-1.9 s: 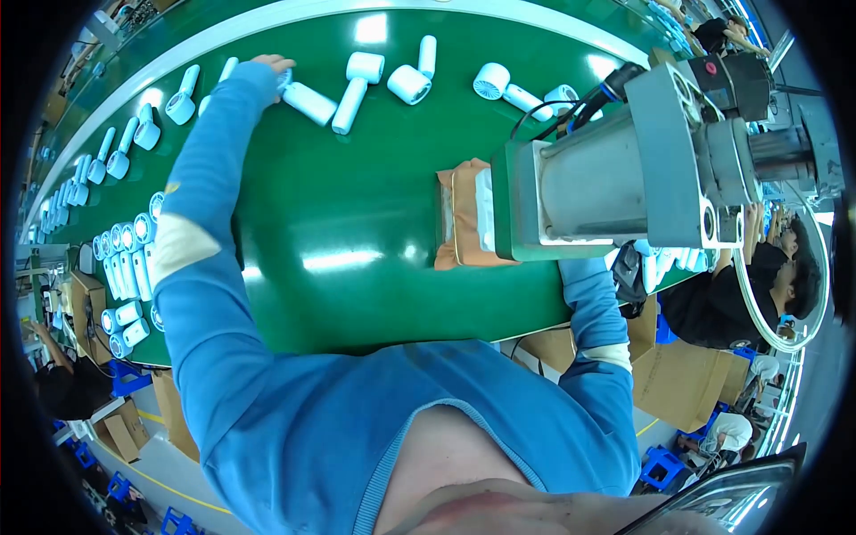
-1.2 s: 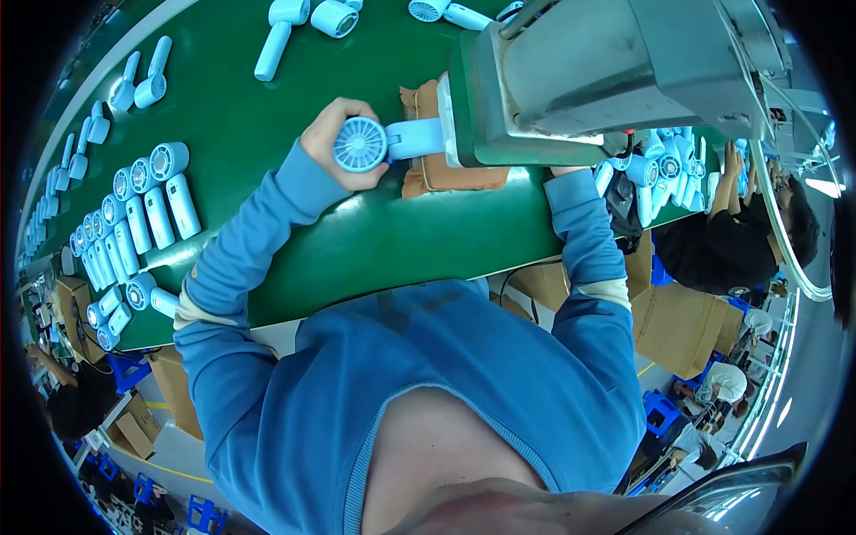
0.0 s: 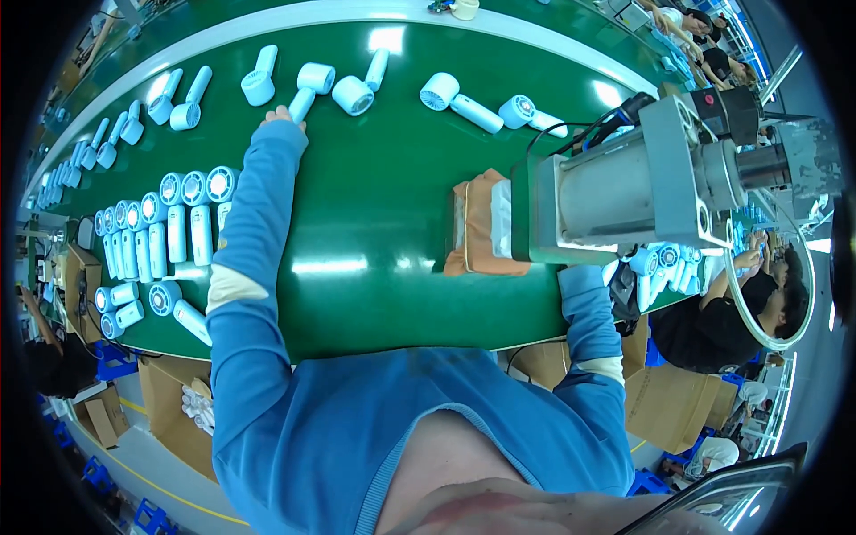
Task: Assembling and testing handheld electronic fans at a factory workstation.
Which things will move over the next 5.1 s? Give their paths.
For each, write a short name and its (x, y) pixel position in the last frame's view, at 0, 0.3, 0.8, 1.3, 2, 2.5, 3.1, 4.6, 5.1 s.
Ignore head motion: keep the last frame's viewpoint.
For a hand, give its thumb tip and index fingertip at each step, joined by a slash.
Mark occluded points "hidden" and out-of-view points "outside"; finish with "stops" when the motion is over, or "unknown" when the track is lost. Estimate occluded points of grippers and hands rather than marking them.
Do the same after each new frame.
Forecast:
light blue handheld fan: (309, 91) (290, 89) (208, 312) (201, 328) (229, 296) stops
light blue handheld fan: (361, 83) (361, 83) (344, 90) (286, 253) (274, 246) stops
light blue handheld fan: (460, 102) (460, 102) (460, 102) (460, 102) (358, 121) (464, 379) (493, 255) (277, 98) (277, 98)
light blue handheld fan: (531, 115) (531, 115) (531, 115) (531, 115) (531, 115) (531, 115) (531, 115) (386, 146) (459, 226)
left hand: (300, 117)/(280, 107) (284, 146)/(263, 137) (286, 329)/(253, 309) (259, 332)/(241, 334) (210, 321)/(202, 316) (365, 315)/(370, 256) (427, 225)/(430, 185) (361, 165)/(360, 124) (430, 235)/(443, 196)
right hand: (583, 222)/(567, 202) (520, 320)/(506, 319) (308, 72)/(330, 63) (296, 226)/(326, 211) (390, 116)/(397, 106) (450, 319)/(447, 296) (564, 225)/(567, 214) (564, 209)/(569, 196) (577, 194)/(570, 177)

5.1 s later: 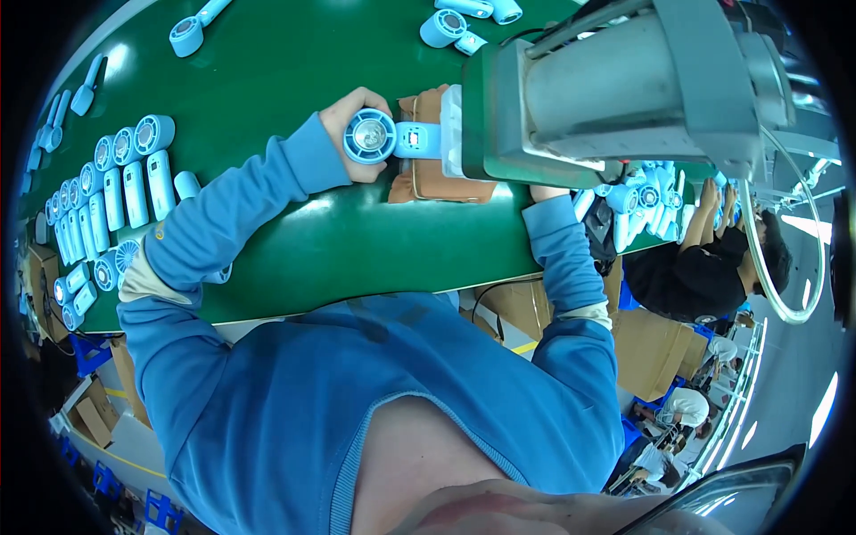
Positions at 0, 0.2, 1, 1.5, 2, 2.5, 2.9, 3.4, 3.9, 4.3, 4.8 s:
light blue handheld fan: (397, 138) (385, 137) (89, 67) stops
light blue handheld fan: (451, 31) (451, 31) (425, 24) (392, 122) (422, 145) outside (131, 37) stops
light blue handheld fan: (484, 8) (484, 8) (484, 8) (484, 8) (484, 8) (484, 8) outside (414, 124) (355, 90) (350, 135) (396, 133)
left hand: (374, 157)/(386, 111) (378, 166)/(397, 118) (392, 38)/outside (319, 150)/(321, 98) (363, 171)/(374, 117) (301, 9)/outside (278, 34)/(283, 3) (341, 36)/(339, 38) (335, 130)/(319, 92) (299, 166)/(309, 113) (373, 159)/(389, 106)
right hand: (548, 113)/(540, 96) (566, 127)/(546, 107) (548, 141)/(532, 123) (522, 150)/(526, 135) (517, 159)/(516, 149) (508, 152)/(512, 148) (495, 145)/(500, 144) (530, 144)/(534, 146) (517, 146)/(524, 132) (529, 136)/(538, 121) (562, 135)/(542, 113)

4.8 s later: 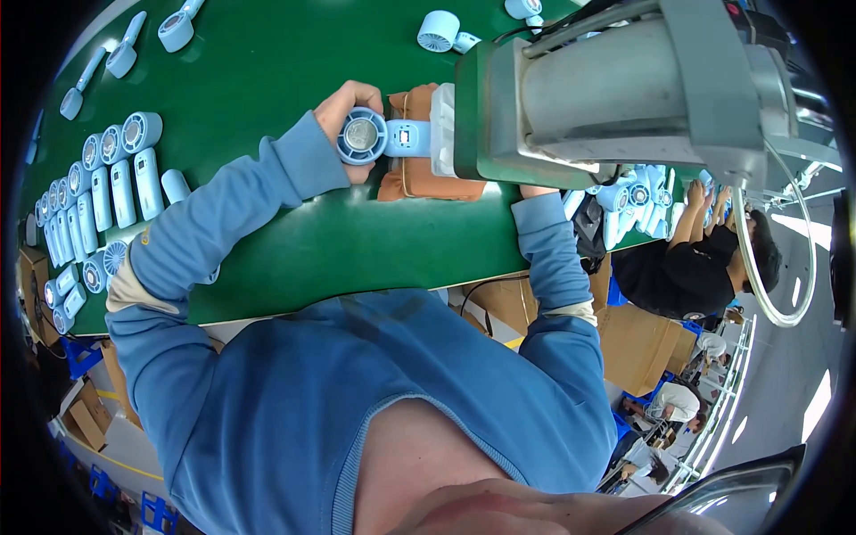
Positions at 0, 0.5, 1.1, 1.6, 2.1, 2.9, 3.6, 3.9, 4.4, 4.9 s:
light blue handheld fan: (388, 136) outside hidden hidden hidden hidden hidden hidden hidden hidden
light blue handheld fan: (448, 33) (448, 33) (419, 38) (324, 101) (387, 140) (137, 28) stops
light blue handheld fan: (524, 11) (524, 11) (524, 11) (524, 11) (524, 11) (524, 11) (346, 36) (369, 130) (386, 133) outside
left hand: (362, 159)/(379, 106) (329, 31)/outside (398, 22)/(366, 6) (295, 127)/(299, 78) (362, 162)/(377, 115) outside (315, 69)/(317, 24) (339, 153)/(339, 99) (373, 168)/(382, 114) (347, 3)/outside
right hand: (551, 135)/(531, 113) (562, 144)/(541, 120) (511, 137)/(527, 120) (514, 135)/(524, 121) (514, 141)/(528, 125) (554, 169)/(536, 142) (555, 129)/(541, 107) (555, 127)/(537, 103) (558, 150)/(536, 121) (558, 146)/(536, 122)

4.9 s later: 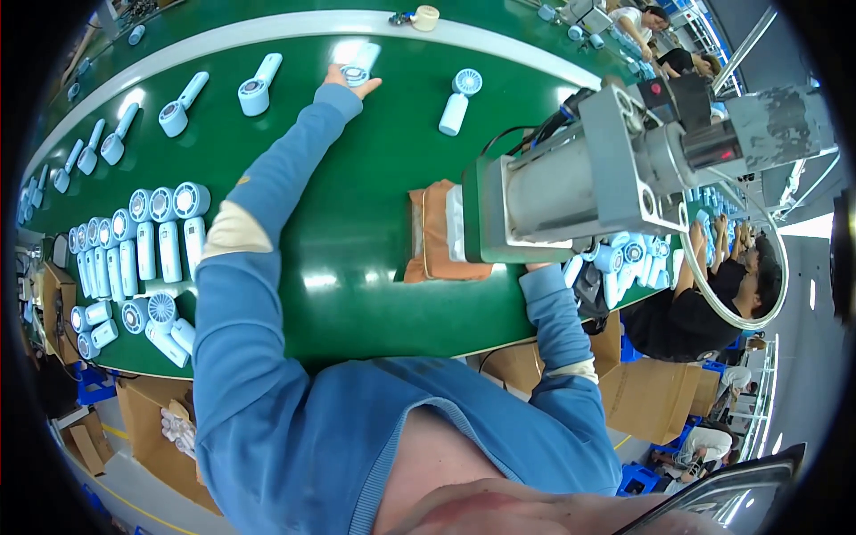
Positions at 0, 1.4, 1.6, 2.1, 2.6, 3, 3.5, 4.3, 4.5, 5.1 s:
light blue handheld fan: (234, 299) (234, 299) (234, 299) (234, 299) (234, 299) (234, 299) (234, 299) (268, 308) (258, 312) (398, 225)
light blue handheld fan: (358, 67) (290, 85) stops
light blue handheld fan: (459, 100) (281, 234) (324, 217) (414, 226) (406, 190) (360, 46) (289, 113) stops
left hand: (373, 92)/(354, 75) (260, 241)/(256, 202) (290, 235)/(284, 188) (390, 237)/(390, 193) (390, 210)/(399, 165) (367, 79)/(349, 55) (251, 324)/(220, 299) (275, 333)/(244, 302) (260, 336)/(239, 305) (385, 245)/(380, 201)
right hand: (562, 219)/(541, 198) (512, 219)/(516, 199) (520, 217)/(525, 198) (525, 218)/(533, 201) (526, 213)/(536, 200) (539, 221)/(549, 208) (534, 218)/(537, 207) (525, 221)/(529, 204) stops

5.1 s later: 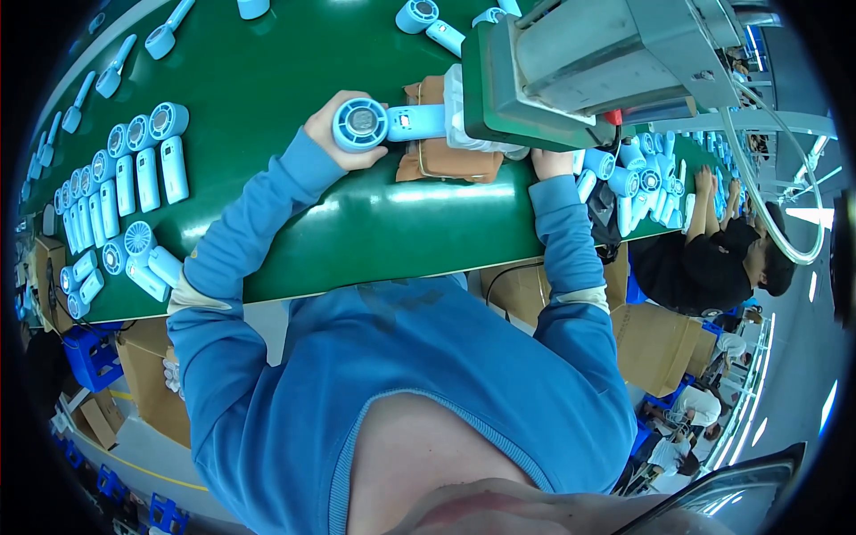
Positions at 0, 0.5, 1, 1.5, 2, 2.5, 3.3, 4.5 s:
light blue handheld fan: (389, 123) (403, 118) (331, 44) outside stops
light blue handheld fan: (431, 24) (431, 24) (431, 24) (431, 24) (322, 74) (403, 121) (200, 21) (200, 21)
light blue handheld fan: (490, 19) (490, 19) (490, 19) (490, 19) (490, 19) (490, 19) (490, 19) (407, 116)
left hand: (376, 150)/(370, 101) (388, 144)/(394, 98) (302, 52)/(319, 35) (342, 13)/outside (303, 101)/(289, 57) (381, 139)/(375, 94) (302, 15)/outside (386, 143)/(377, 90)
right hand: (536, 138)/(540, 122) (530, 130)/(540, 112) (562, 141)/(549, 124) unknown

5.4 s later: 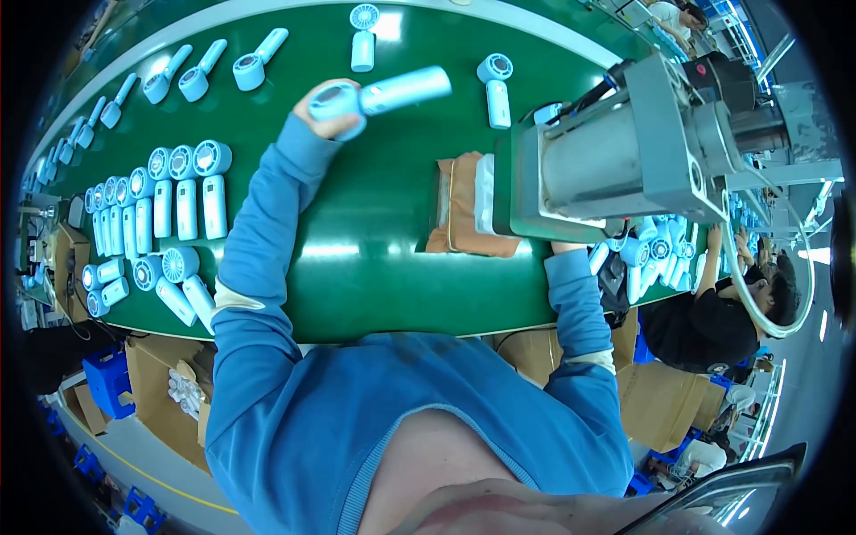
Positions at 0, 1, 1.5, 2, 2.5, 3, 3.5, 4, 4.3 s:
light blue handheld fan: (374, 99) (240, 62) stops
light blue handheld fan: (362, 36) (385, 9) (363, 185) (333, 215) (436, 195) (427, 178) (284, 51) stops
light blue handheld fan: (496, 88) (496, 88) (496, 88) (496, 88) (496, 88) (496, 88) (496, 88) (323, 139) (407, 190)
left hand: (363, 138)/(365, 96) (382, 11)/outside (371, 179)/(349, 136) (313, 236)/(301, 188) (412, 205)/(414, 159) (402, 176)/(412, 134) (360, 42)/(368, 14) (309, 153)/(293, 115) (397, 209)/(388, 165)
right hand: (601, 203)/(577, 176) (571, 207)/(580, 199) (558, 192)/(565, 184) (549, 200)/(554, 184) (552, 204)/(557, 194) (554, 197)/(564, 181) (561, 195)/(561, 180) (572, 192)/(562, 178) (562, 200)/(551, 191)

